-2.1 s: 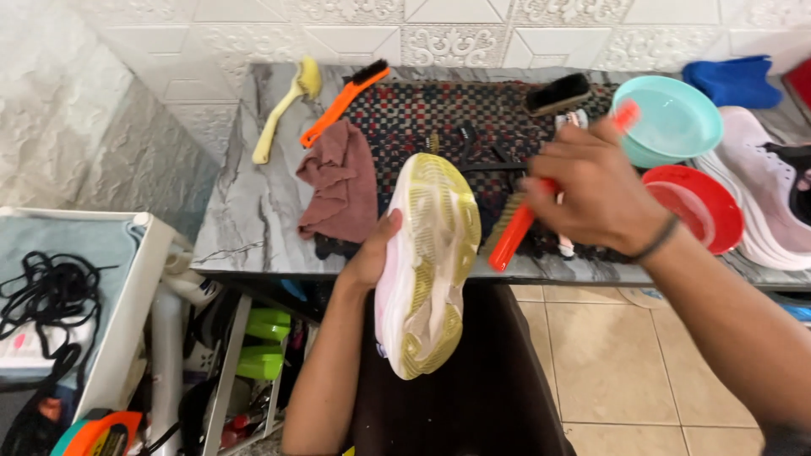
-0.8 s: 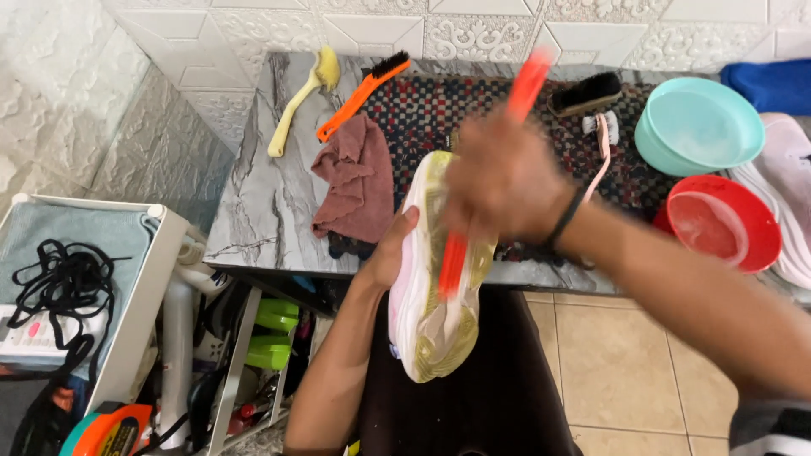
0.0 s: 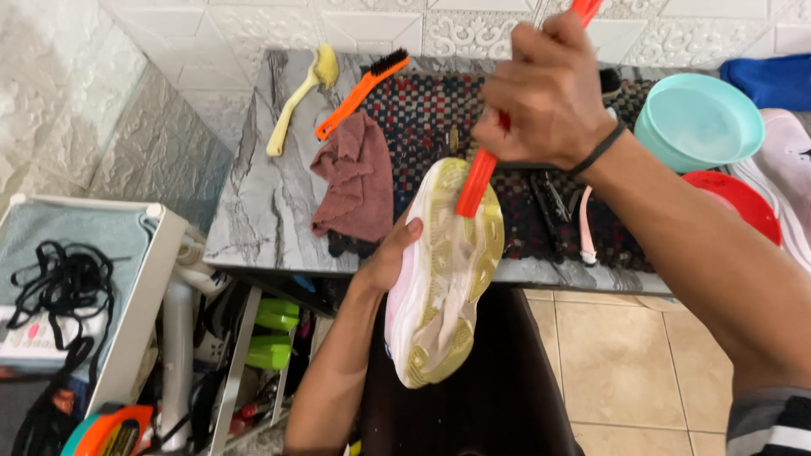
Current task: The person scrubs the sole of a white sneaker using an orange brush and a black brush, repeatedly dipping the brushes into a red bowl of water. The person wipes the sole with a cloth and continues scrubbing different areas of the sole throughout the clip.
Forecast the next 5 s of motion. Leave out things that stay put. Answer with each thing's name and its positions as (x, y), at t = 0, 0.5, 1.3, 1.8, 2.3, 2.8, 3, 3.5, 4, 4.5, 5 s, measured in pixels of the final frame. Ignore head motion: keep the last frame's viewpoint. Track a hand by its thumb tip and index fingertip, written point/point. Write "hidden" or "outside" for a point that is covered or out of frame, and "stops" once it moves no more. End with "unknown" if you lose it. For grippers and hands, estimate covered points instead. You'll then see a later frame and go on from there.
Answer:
red-orange long scrub brush: (522, 101) (500, 169) (522, 146) (538, 119) (510, 144) (489, 176) (512, 113) (515, 111) (490, 156) (488, 149) (506, 107)
left hand: (420, 217)/(457, 195) (416, 212)/(443, 189) (412, 209)/(435, 190) (409, 204)/(444, 194) (427, 210)/(436, 180) (420, 213)/(442, 191) (411, 209)/(447, 200) (413, 211)/(450, 198) (407, 215)/(424, 190) (417, 209)/(427, 191) (421, 209)/(439, 182)
right hand: (491, 120)/(501, 135) (464, 175)/(484, 182) (499, 153)/(511, 158) (505, 134)/(511, 150) (474, 160)/(494, 164) (465, 162)/(482, 166) (488, 123)/(501, 136) (490, 120)/(495, 141) (468, 153)/(485, 166) (473, 140)/(479, 152) (473, 117)/(493, 133)

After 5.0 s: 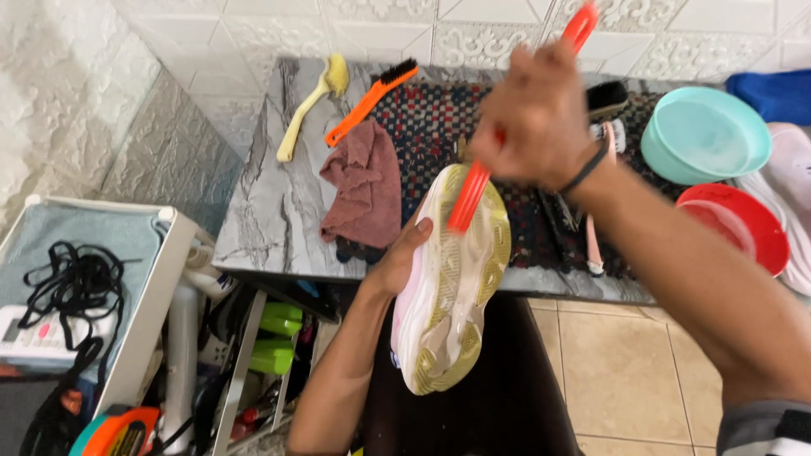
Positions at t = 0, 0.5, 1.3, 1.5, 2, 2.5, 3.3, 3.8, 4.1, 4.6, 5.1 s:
white sneaker with yellow sole: (449, 280) (451, 280) (442, 280) (450, 282) (446, 277) (441, 281) (442, 323) (463, 391) (464, 396) (455, 394) (435, 352)
red-orange long scrub brush: (517, 119) (509, 134) (497, 188) (538, 113) (538, 147) (522, 192) (548, 234) (591, 255) (563, 291) (580, 263) (684, 224)
left hand: (429, 217)/(447, 191) (436, 225)/(456, 193) (436, 223)/(448, 185) (430, 227)/(444, 190) (434, 226)/(446, 183) (429, 223)/(429, 182) (414, 303)/(434, 213) (435, 406)/(436, 260) (442, 402)/(425, 266) (417, 393)/(422, 261) (378, 324)/(404, 266)
right hand: (484, 128)/(504, 143) (480, 140)/(496, 157) (476, 167)/(495, 176) (493, 130)/(521, 140) (505, 162)/(527, 170) (507, 179)/(521, 189) (538, 210)/(552, 225) (576, 238)/(580, 258) (558, 260)/(565, 288) (574, 239)/(579, 257) (696, 219)/(680, 215)

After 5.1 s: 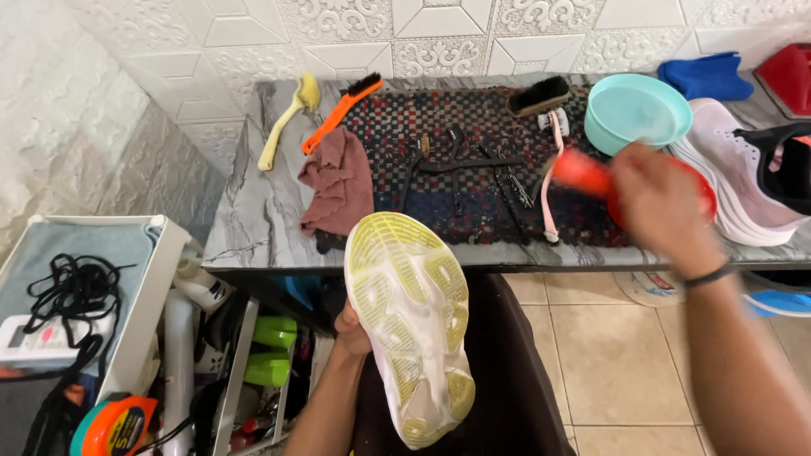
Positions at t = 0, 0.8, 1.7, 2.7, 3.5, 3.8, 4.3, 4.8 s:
white sneaker with yellow sole: (411, 324) (398, 305) (402, 295) (434, 389) (456, 380) (469, 386) (422, 404) (447, 394)
red-orange long scrub brush: (618, 185) (668, 122) (693, 203) (544, 315) (541, 312) (552, 294) (531, 306) (527, 340)
left hand: (354, 300)/(378, 250) (343, 271)/(383, 253) (366, 289)/(379, 251) (416, 367)/(416, 306) (449, 363)/(427, 299) (455, 362)/(433, 296) (404, 388)/(402, 306) (449, 403)/(430, 301)
right hand: (626, 178)/(615, 178) (686, 132)/(678, 122) (716, 229)/(717, 204) (536, 303)/(536, 322) (536, 301)/(536, 314) (542, 279)/(544, 295) (526, 290)/(529, 311) (526, 317)/(523, 334)

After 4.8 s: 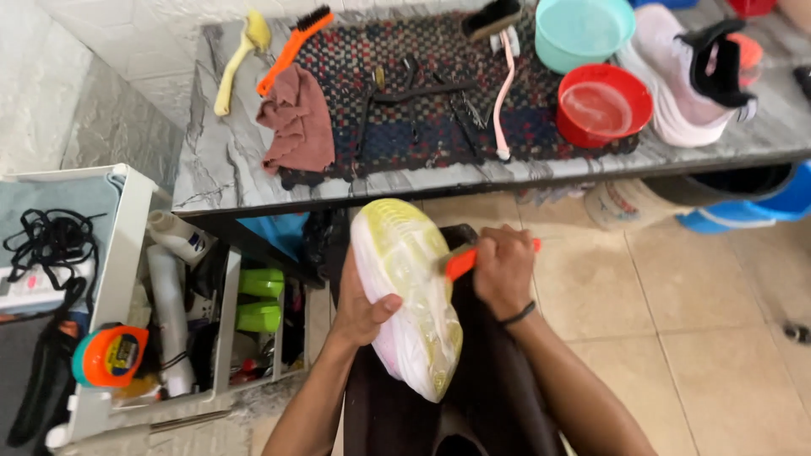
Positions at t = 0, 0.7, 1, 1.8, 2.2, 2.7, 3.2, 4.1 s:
white sneaker with yellow sole: (407, 296) (412, 298) (411, 295) (395, 280) (390, 282) (394, 285) (399, 279) (404, 279)
red-orange long scrub brush: (487, 256) (493, 249) (482, 257) (487, 224) (536, 160) (467, 177) (472, 162) (459, 156)
left hand: (406, 300)/(390, 220) (405, 320)/(401, 248) (403, 303)/(400, 236) (379, 275)/(382, 214) (365, 281)/(376, 221) (370, 275)/(393, 217) (366, 267)/(401, 213) (362, 260)/(402, 217)
right hand: (485, 234)/(484, 251) (483, 232)/(488, 254) (481, 234)/(481, 254) (482, 215)/(484, 233) (523, 150)/(533, 170) (446, 169)/(469, 174) (454, 159)/(467, 161) (433, 175)/(448, 169)

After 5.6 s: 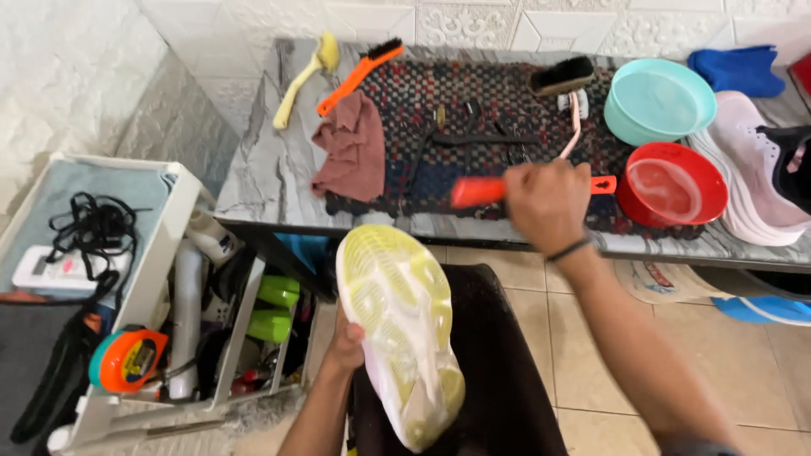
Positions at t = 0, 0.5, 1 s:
white sneaker with yellow sole: (402, 333) (367, 318) (355, 299)
red-orange long scrub brush: (532, 189) (508, 133) (508, 133)
dusty pink cloth: (348, 148) (348, 148) (363, 123)
left hand: (357, 346)/(374, 277) (327, 316)/(335, 280) (317, 291)/(309, 233)
right hand: (518, 165)/(527, 190) (408, 128)/(413, 106) (392, 111)/(380, 90)

